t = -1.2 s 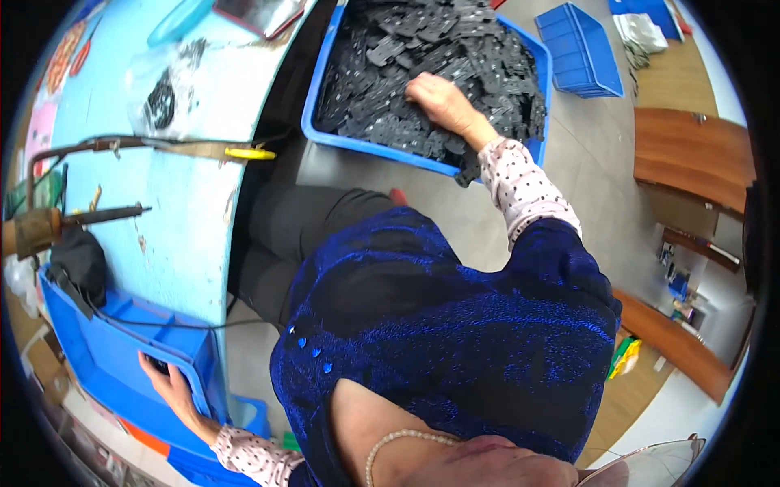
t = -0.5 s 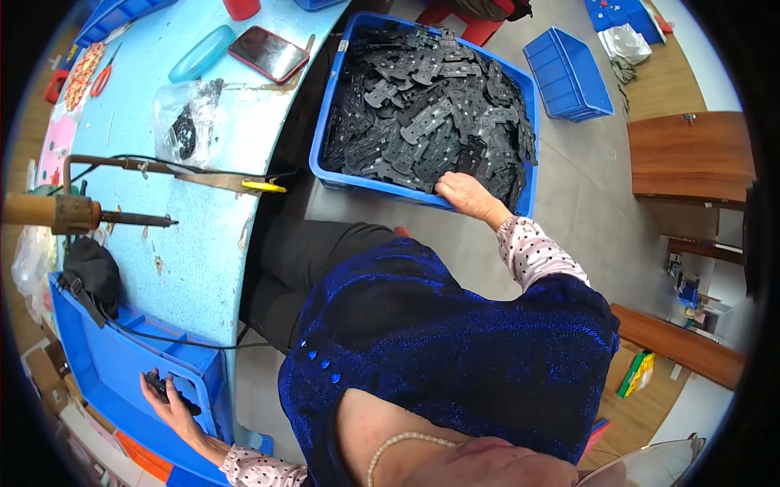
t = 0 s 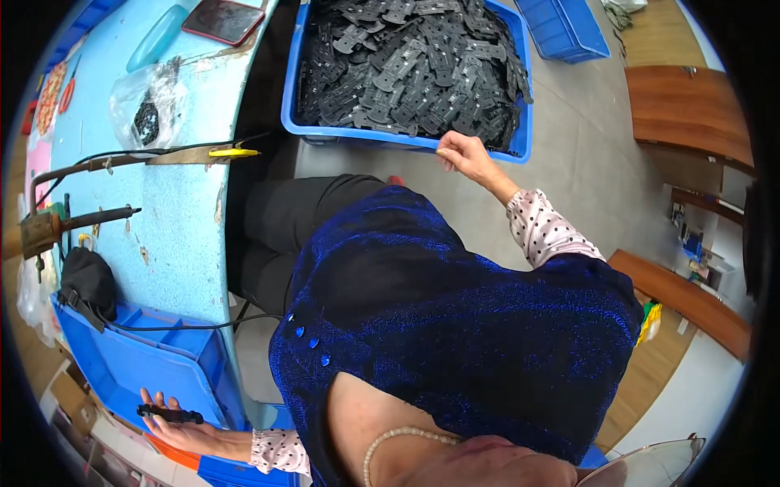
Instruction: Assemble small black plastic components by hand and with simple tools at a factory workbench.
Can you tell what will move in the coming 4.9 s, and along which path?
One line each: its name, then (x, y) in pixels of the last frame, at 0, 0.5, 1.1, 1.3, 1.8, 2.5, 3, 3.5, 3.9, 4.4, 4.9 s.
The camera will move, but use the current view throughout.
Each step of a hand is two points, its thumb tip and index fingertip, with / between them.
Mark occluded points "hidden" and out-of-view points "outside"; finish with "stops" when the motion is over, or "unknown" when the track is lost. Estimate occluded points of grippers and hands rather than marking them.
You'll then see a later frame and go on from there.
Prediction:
black plastic component assembly: (171, 414) (164, 403) (171, 417) (181, 406) (184, 388) (190, 384) (195, 378) (193, 376) (191, 373) (195, 376) (185, 377)
left hand: (153, 418)/(142, 403) (145, 406)/(137, 388) (153, 417)/(139, 400) (162, 409)/(142, 391) (168, 389)/(144, 368) (176, 390)/(147, 369) (183, 379)/(152, 354) stops
right hand: (439, 150)/(440, 149) (472, 126)/(473, 127) (545, 114)/(546, 119) (535, 122)/(535, 126) (540, 120)/(540, 123) (513, 130)/(516, 135) (493, 107)/(494, 112) (502, 86)/(502, 89) (534, 118)/(536, 121) stops

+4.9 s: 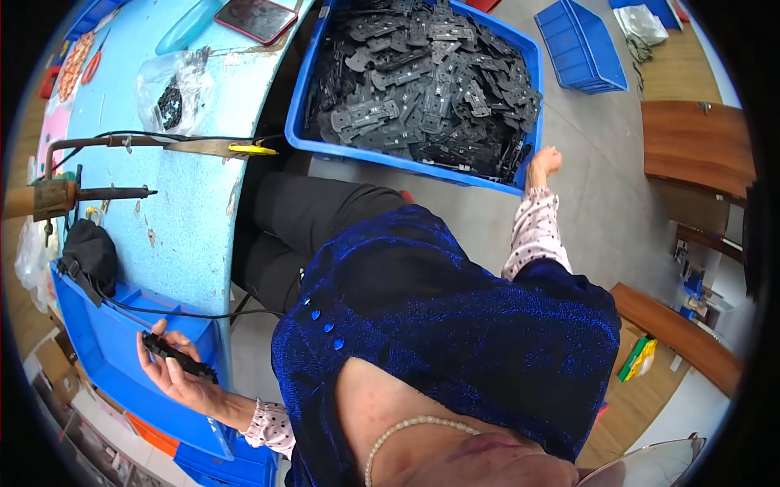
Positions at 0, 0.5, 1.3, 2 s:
black plastic component assembly: (179, 357) (185, 357) (222, 261) (216, 206)
large blue crate of black plastic parts: (422, 88) (420, 85) (384, 92) (384, 92)
left hand: (173, 355)/(145, 329) (169, 357)/(144, 332) (199, 255)/(196, 226) (238, 208)/(193, 192)
right hand: (552, 144)/(547, 148) (553, 135)/(548, 138) (319, 84)/(315, 89) (218, 146)/(215, 149)

